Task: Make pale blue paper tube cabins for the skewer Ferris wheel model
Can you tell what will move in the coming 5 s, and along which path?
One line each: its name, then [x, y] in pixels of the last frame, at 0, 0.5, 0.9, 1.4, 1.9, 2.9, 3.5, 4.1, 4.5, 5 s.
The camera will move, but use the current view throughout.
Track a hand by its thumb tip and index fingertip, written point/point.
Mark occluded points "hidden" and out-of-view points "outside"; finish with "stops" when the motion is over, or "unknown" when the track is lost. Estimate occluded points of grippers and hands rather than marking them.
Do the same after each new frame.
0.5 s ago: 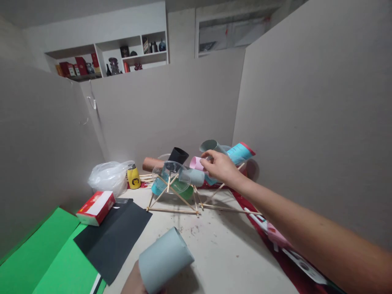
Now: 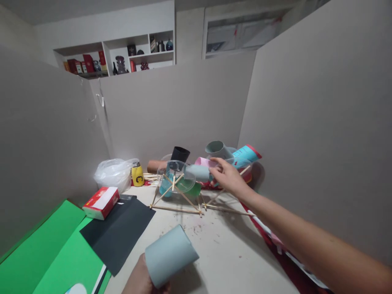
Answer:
pale blue paper sheet: [171, 256] [171, 256] [172, 257] [172, 257] [192, 284] [256, 281] stops
left hand: [167, 244]/[171, 241] [172, 258]/[173, 251] [174, 261]/[179, 263] [174, 260]/[180, 263] outside [163, 176]/[167, 173] [172, 147]/[173, 143] [174, 149]/[171, 150] [174, 149]/[167, 154] [173, 149]/[166, 155]
right hand: [210, 169]/[207, 159] [194, 154]/[189, 146] [208, 153]/[203, 150] [194, 157]/[191, 151] [178, 149]/[172, 143] [181, 145]/[175, 141] [185, 141]/[180, 141] [187, 149]/[184, 149] [186, 150]/[187, 157] [186, 150]/[188, 157]

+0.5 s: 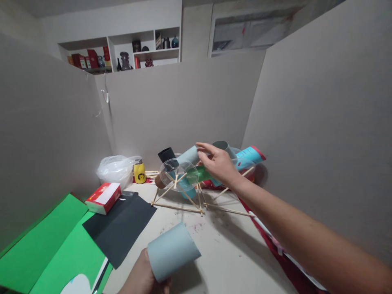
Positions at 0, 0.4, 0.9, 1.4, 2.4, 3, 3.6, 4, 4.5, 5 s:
pale blue paper sheet: [173, 252] [174, 252] [174, 253] [193, 279] [257, 280] stops
left hand: [173, 253]/[174, 247] [176, 257]/[180, 259] [176, 256]/[181, 258] [184, 288]/[178, 290] [168, 173]/[171, 171] [176, 145]/[177, 141] [179, 147]/[175, 148] [178, 147]/[171, 152] [177, 147]/[170, 152] [174, 147]/[167, 153]
right hand: [199, 153]/[194, 145] [213, 152]/[208, 149] [199, 155]/[195, 150] [183, 148]/[176, 141] [185, 143]/[179, 139] [190, 139]/[184, 139] [191, 147]/[188, 148] [190, 149]/[191, 155] [190, 149]/[191, 156] [200, 147]/[197, 147]

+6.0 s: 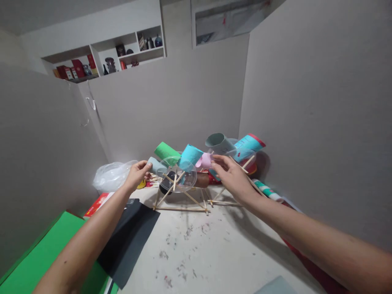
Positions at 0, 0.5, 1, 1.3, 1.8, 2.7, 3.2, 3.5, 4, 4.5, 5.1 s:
pale blue paper sheet: [276, 287] [276, 287] [276, 287] [276, 287] [276, 287] [276, 287] outside outside outside [216, 288] [201, 273]
left hand: [154, 164]/[153, 167] [144, 172]/[141, 168] [142, 180]/[140, 175] [150, 198]/[150, 193] unknown
right hand: [211, 162]/[210, 157] [211, 173]/[209, 170] [214, 173]/[211, 171] [233, 176]/[229, 173] outside/[240, 261] outside/[295, 276] outside/[270, 258] [249, 269]/[236, 230] [222, 264]/[212, 245] [230, 243]/[216, 238] [220, 260]/[206, 254]

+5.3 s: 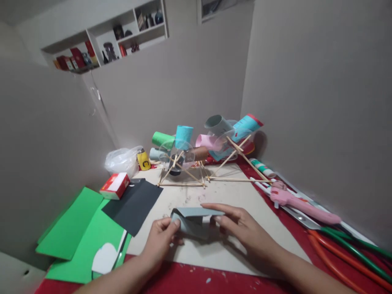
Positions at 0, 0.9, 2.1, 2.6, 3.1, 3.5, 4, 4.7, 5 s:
pale blue paper sheet: [195, 222] [186, 221] [186, 228] [181, 224] [188, 255] [188, 262] [189, 242] [210, 282] [213, 270]
left hand: [181, 219]/[184, 234] [180, 222]/[185, 231] [182, 227]/[188, 232] [178, 228]/[180, 241] [191, 252]/[198, 237] [194, 260]/[198, 240] [193, 257]/[196, 248] [179, 224]/[180, 212] [183, 238]/[179, 231]
right hand: [213, 216]/[200, 208] [202, 218]/[202, 205] [204, 228]/[213, 239] [212, 217]/[214, 226] [214, 250]/[198, 237] [213, 254]/[196, 243] [215, 248]/[201, 241] [235, 250]/[244, 264] [235, 233]/[242, 240]

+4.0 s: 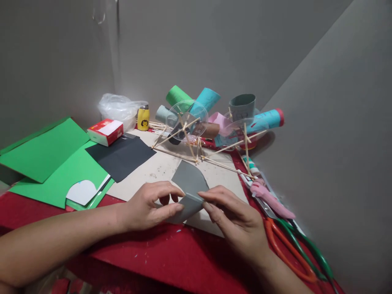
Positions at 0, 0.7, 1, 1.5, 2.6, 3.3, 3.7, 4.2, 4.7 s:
pale blue paper sheet: [188, 193] [205, 227] [205, 220] [187, 230] [179, 227] [182, 221] stops
left hand: [181, 207]/[185, 201] [173, 179]/[173, 171] [171, 191]/[168, 185] [162, 200]/[168, 196] [170, 208]/[169, 202] [177, 197]/[176, 200] [182, 199]/[184, 201] [183, 198]/[184, 203] [185, 201]/[178, 202]
right hand: [205, 205]/[195, 196] [240, 209]/[236, 222] [236, 197]/[233, 205] [199, 209]/[196, 214] [192, 204]/[192, 211] [194, 200]/[191, 203] [193, 200]/[191, 204] [196, 202]/[192, 205] [196, 201]/[195, 210]

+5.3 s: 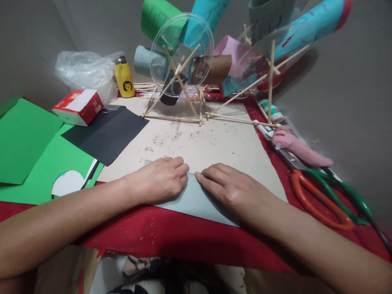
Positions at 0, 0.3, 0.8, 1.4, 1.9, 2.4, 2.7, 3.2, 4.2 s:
pale blue paper sheet: [191, 196] [197, 200] [196, 192] [196, 194] [196, 192] [194, 193] [193, 191] [179, 192] [212, 220]
left hand: [184, 181]/[179, 182] [194, 180]/[191, 176] [198, 169]/[198, 173] [202, 171]/[199, 175] [204, 178]/[195, 179] [199, 182]/[193, 182] [192, 184]/[195, 184] [152, 163]/[154, 146] [177, 185]/[179, 168]
right hand: [206, 184]/[195, 181] [216, 181]/[208, 176] [219, 173]/[215, 176] [218, 172]/[216, 178] [220, 178]/[214, 183] [224, 188]/[210, 184] [229, 194]/[209, 182] [229, 196]/[207, 187] [198, 194]/[223, 199]

